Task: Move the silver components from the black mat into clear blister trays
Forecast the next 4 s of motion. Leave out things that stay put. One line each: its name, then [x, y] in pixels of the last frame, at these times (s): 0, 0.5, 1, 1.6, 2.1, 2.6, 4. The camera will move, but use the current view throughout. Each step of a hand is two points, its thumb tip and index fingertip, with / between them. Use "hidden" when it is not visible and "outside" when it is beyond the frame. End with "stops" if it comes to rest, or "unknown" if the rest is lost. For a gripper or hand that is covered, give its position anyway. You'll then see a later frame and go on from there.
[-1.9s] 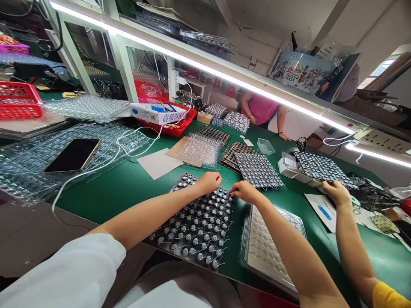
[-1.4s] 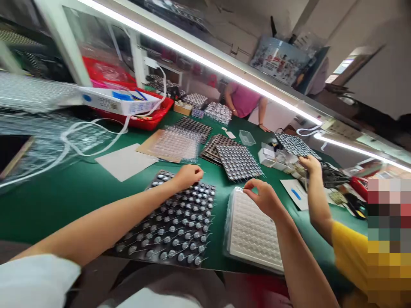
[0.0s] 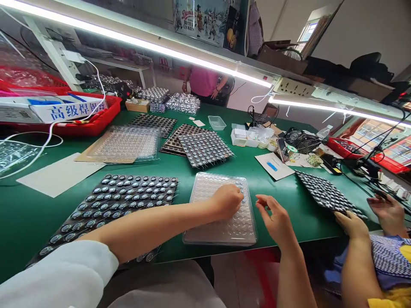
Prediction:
small round silver component: hidden hidden hidden [109, 181] [106, 180] [248, 197] hidden
small round silver component: hidden hidden hidden [100, 180] [88, 174] [156, 179] hidden
left hand: [239, 202]/[237, 203] [231, 214]/[235, 207] [100, 178]/[108, 175] [100, 179]/[102, 178] [89, 174]/[93, 173] [156, 180]/[157, 177] [241, 209]/[240, 199]
right hand: [260, 205]/[256, 198] [260, 216]/[258, 208] [168, 190]/[167, 189] [109, 182]/[116, 183] [108, 181]/[110, 182] [251, 197]/[249, 199] [259, 208]/[257, 202]

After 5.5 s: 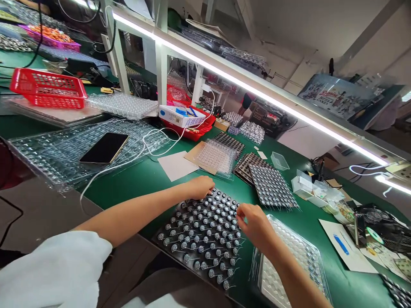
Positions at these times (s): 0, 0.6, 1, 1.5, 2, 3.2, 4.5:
small round silver component: [236, 213] [343, 302] [322, 292] hidden hidden hidden hidden
small round silver component: [211, 190] [250, 214] [311, 270] [320, 292] hidden hidden hidden
small round silver component: hidden hidden hidden hidden hidden [222, 200] [344, 299]
left hand: [211, 192]/[210, 194] [263, 225]/[257, 222] [316, 278]/[312, 275] [320, 294]/[318, 294] [310, 290]/[306, 270] [221, 202]/[220, 198] [272, 235]/[267, 229]
right hand: [240, 216]/[239, 217] outside/[341, 305] [336, 303]/[321, 298] outside/[344, 294] [335, 298]/[330, 278] [223, 202]/[228, 203] outside/[349, 304]

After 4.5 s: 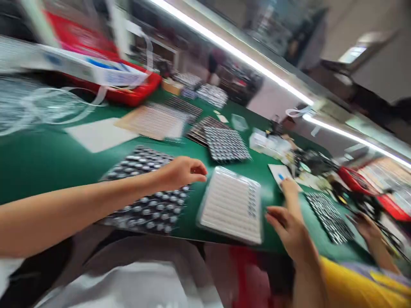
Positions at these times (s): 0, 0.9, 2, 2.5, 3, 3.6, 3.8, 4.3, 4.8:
small round silver component: [204, 175] [250, 209] hidden hidden hidden hidden hidden hidden hidden
small round silver component: hidden hidden hidden hidden [182, 167] [228, 186] [266, 221] [256, 224] hidden
small round silver component: hidden hidden hidden hidden [178, 163] [174, 159] [191, 167] [245, 210] [255, 225]
left hand: [208, 179]/[207, 177] [254, 214]/[251, 213] unknown

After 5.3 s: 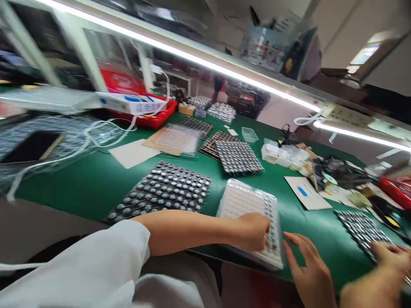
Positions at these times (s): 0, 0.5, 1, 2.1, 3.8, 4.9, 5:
small round silver component: hidden [203, 178] [204, 178] [269, 243] hidden hidden hidden
small round silver component: hidden hidden [200, 179] [258, 233] hidden hidden hidden
left hand: [265, 244]/[265, 234] [198, 181]/[199, 180] [198, 181]/[199, 180] [260, 238]/[259, 238] [149, 167]/[153, 168] [146, 162]/[147, 163] [145, 160]/[146, 161]
right hand: [284, 246]/[283, 236] [210, 181]/[209, 182] [207, 183]/[208, 182] [276, 250]/[275, 257] [237, 217]/[232, 204] [160, 172]/[159, 173] [160, 173]/[159, 174]

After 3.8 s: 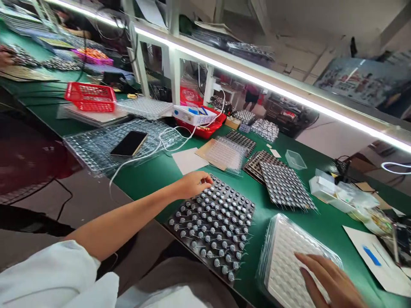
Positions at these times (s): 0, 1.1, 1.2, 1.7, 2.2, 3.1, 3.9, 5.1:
small round silver component: hidden [212, 186] [210, 186] [226, 190] [333, 251] hidden hidden hidden
small round silver component: hidden [202, 174] [201, 173] [202, 173] [250, 191] [316, 247] hidden hidden
left hand: [212, 185]/[212, 185] [204, 175]/[204, 176] [204, 174]/[204, 174] [205, 175]/[203, 173] [253, 196]/[250, 193] [314, 249]/[313, 244] [221, 183]/[221, 182] [211, 187]/[210, 187]
right hand: [305, 279]/[298, 259] [214, 188]/[212, 188] [214, 189]/[212, 189] [226, 193]/[225, 191] [338, 252]/[333, 251] [345, 273]/[343, 275] [269, 213]/[266, 214] [218, 196]/[219, 192]

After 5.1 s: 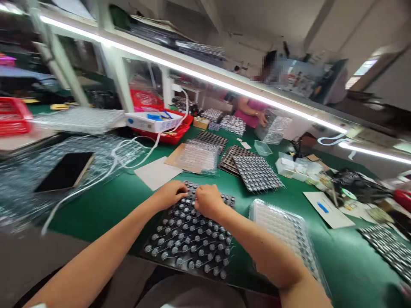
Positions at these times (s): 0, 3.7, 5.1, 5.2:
small round silver component: hidden hidden [292, 225] [303, 227]
small round silver component: hidden hidden [205, 188] [225, 194]
left hand: [188, 194]/[187, 195] [204, 201]/[204, 201] [208, 189]/[206, 188] [228, 198]/[225, 197]
right hand: [196, 201]/[197, 197] [202, 263]/[185, 259] [295, 226]/[294, 230] [306, 229]/[305, 233]

